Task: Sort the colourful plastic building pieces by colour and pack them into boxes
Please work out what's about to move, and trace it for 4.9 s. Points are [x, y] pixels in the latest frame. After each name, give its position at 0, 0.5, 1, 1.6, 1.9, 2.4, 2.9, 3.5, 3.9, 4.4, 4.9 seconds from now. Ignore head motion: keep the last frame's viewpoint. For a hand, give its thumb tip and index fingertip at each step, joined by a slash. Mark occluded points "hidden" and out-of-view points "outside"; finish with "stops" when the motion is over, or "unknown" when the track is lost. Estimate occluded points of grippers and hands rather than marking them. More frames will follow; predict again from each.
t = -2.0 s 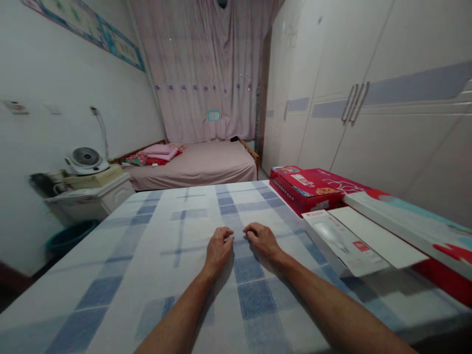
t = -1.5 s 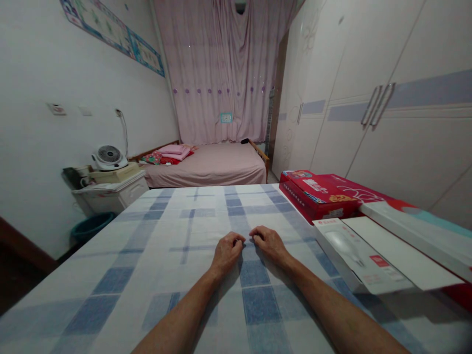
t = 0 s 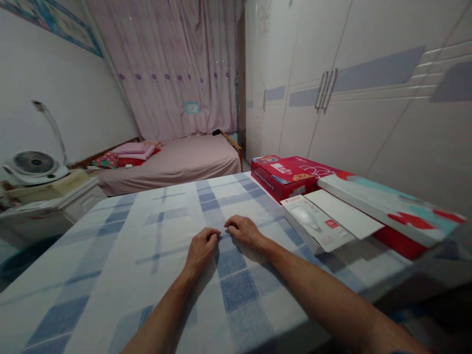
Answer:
light bulb packaging card: [316, 221] [316, 221] [316, 222] [324, 223] [256, 234] [238, 244] [239, 247] [233, 243] stops
small white box with grey interior: [304, 233] [304, 233] [304, 233] [304, 233] [304, 233] [309, 227] [298, 229] [150, 253] [32, 287] [68, 272] [28, 270]
purple building pieces: hidden hidden hidden [316, 227] [316, 227] [311, 225] [300, 224] [163, 241] [63, 275] [103, 273] [67, 297]
left hand: [216, 235]/[222, 235] [217, 235]/[221, 234] [217, 235]/[221, 234] [217, 234]/[221, 234] [223, 229]/[230, 233] [219, 230]/[207, 217] [213, 234]/[211, 220] [159, 239]/[187, 237] [50, 274]/[67, 273] [91, 259]/[71, 259] [39, 266]/[16, 260]
right hand: [230, 228]/[224, 227] [258, 223]/[250, 217] [321, 248]/[322, 232] [368, 248]/[357, 236] [292, 239]/[284, 240] [317, 248]/[320, 240] [305, 249]/[307, 244] [190, 270]/[187, 261] [223, 245]/[218, 240] [225, 247]/[220, 246] [226, 247]/[221, 247]

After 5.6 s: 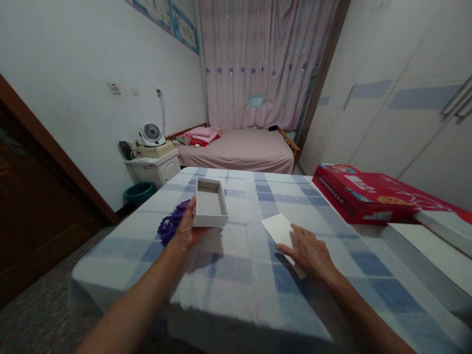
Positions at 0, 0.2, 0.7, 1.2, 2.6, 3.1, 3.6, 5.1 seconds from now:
light bulb packaging card: [285, 240] [288, 242] [288, 243] [285, 233] [296, 245] [268, 209] hidden [240, 179]
small white box with grey interior: [211, 203] [235, 199] [240, 199] [240, 200] [266, 225] [258, 214] [238, 182] [225, 177]
white cardboard sheet: [435, 250] [435, 250] [435, 250] [435, 250] [435, 250] [435, 250] [435, 250] [448, 259]
left hand: [198, 196]/[208, 196] [225, 195]/[233, 195] [228, 198]/[238, 196] [229, 198]/[239, 197] [259, 216]/[266, 213] [246, 213]/[245, 209] [232, 204]/[235, 206] [229, 203]/[240, 208]
right hand: [281, 243]/[290, 229] [284, 250]/[290, 228] [288, 241]/[293, 230] [292, 255]/[283, 235] [293, 226]/[295, 234] [269, 204]/[261, 209] [240, 179]/[240, 180] outside

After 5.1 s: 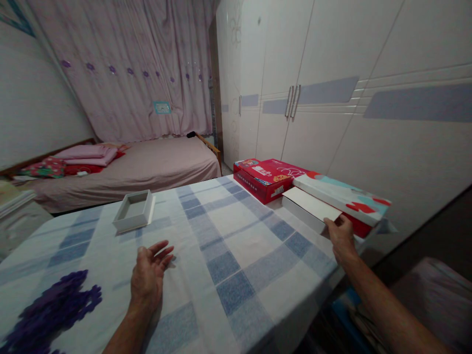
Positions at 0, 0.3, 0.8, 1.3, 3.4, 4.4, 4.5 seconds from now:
white cardboard sheet: [311, 205] [303, 212] [248, 219] [177, 202] [144, 223] stops
small white box with white interior: [305, 215] [305, 215] [305, 215] [305, 215] [132, 256] [107, 269] [105, 268]
teal building pieces: hidden hidden [299, 207] [299, 207] [86, 284] outside outside
left hand: [144, 246]/[163, 245] [146, 245]/[164, 245] [170, 241]/[180, 244] [168, 241]/[184, 245] unknown
right hand: [325, 216]/[329, 216] [316, 226]/[321, 220] [274, 230]/[265, 225] [180, 207]/[173, 199] [139, 276]/[141, 279] outside/[32, 307] outside/[37, 304]

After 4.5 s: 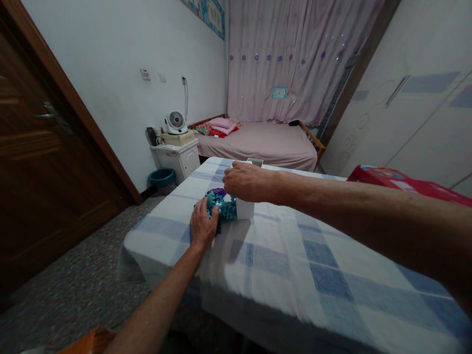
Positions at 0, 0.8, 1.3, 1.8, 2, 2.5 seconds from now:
small white box with white interior: [244, 196] [258, 173] [273, 170] [303, 173] [294, 175] [290, 175]
teal building pieces: [223, 206] [232, 217] [234, 217] [226, 209] [222, 207] [230, 219]
left hand: [215, 206]/[210, 197] [212, 205]/[210, 199] [213, 207]/[209, 197] [259, 242]/[264, 231] [251, 228]/[255, 227] [285, 248]/[289, 245]
right hand: [229, 189]/[235, 193] [248, 198]/[255, 201] [267, 195]/[272, 201] [311, 176]/[310, 178] [298, 177]/[297, 177] [285, 186]/[281, 183]

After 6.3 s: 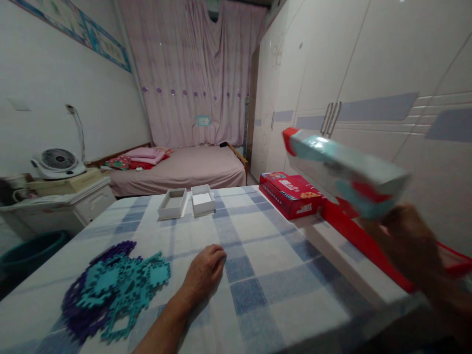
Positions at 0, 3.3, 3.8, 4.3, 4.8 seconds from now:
light blue and red shoebox lid: [343, 170] hidden [218, 212] stops
red shoebox: [376, 246] [139, 239] [101, 247] [85, 248] [117, 240]
orange building pieces: hidden [177, 247] [154, 247] [139, 260] [139, 260]
left hand: [223, 258]/[229, 259] [163, 271]/[171, 262] [150, 264]/[154, 254] [148, 263]/[150, 258] [166, 262]/[171, 256]
right hand: [363, 215]/[369, 214] [111, 212]/[158, 197] [16, 225]/[106, 195] outside/[83, 186] outside/[100, 213]

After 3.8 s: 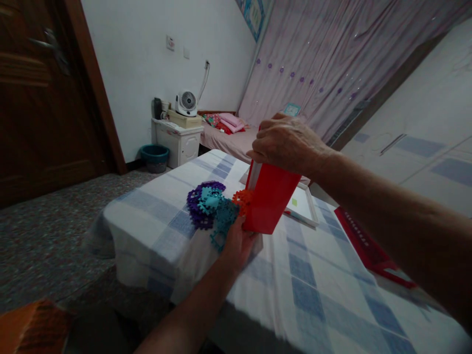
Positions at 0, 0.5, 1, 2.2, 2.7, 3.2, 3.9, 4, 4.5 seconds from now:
red shoebox: [271, 189] [271, 184] [289, 191] [342, 196] [323, 195] [314, 195] stops
orange building pieces: [243, 202] [231, 203] stops
left hand: [249, 214]/[253, 209] [248, 212]/[251, 210] [259, 221]/[264, 219] [287, 243]/[292, 247] stops
right hand: [243, 145]/[270, 149] [243, 137]/[272, 136] [256, 142]/[278, 163] [325, 198]/[329, 199] [297, 196]/[304, 190] [292, 195]/[292, 194] [384, 253]/[387, 245] [384, 252]/[386, 246] [402, 274]/[403, 274]

